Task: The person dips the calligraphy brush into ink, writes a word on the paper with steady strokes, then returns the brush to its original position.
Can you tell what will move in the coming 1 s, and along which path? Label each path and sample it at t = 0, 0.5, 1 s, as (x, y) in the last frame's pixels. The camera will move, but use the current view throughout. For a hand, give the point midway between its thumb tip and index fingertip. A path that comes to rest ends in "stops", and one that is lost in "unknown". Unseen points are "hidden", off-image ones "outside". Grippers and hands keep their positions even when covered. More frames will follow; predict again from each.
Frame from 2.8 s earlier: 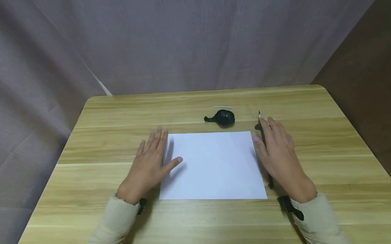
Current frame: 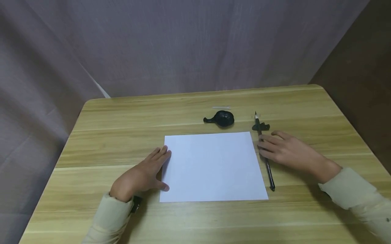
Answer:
dark calligraphy brush: (264, 150) (261, 150) (254, 146)
right hand: (273, 148) (270, 147) (262, 137)

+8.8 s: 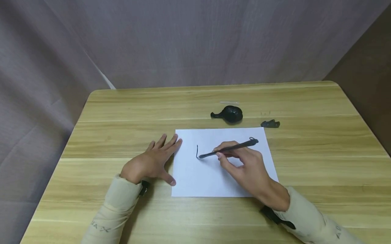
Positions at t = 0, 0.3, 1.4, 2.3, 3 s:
dark calligraphy brush: (228, 149) (231, 143) (229, 139) (232, 144) (232, 132)
right hand: (223, 151) (225, 146) (226, 141) (229, 147) (230, 135)

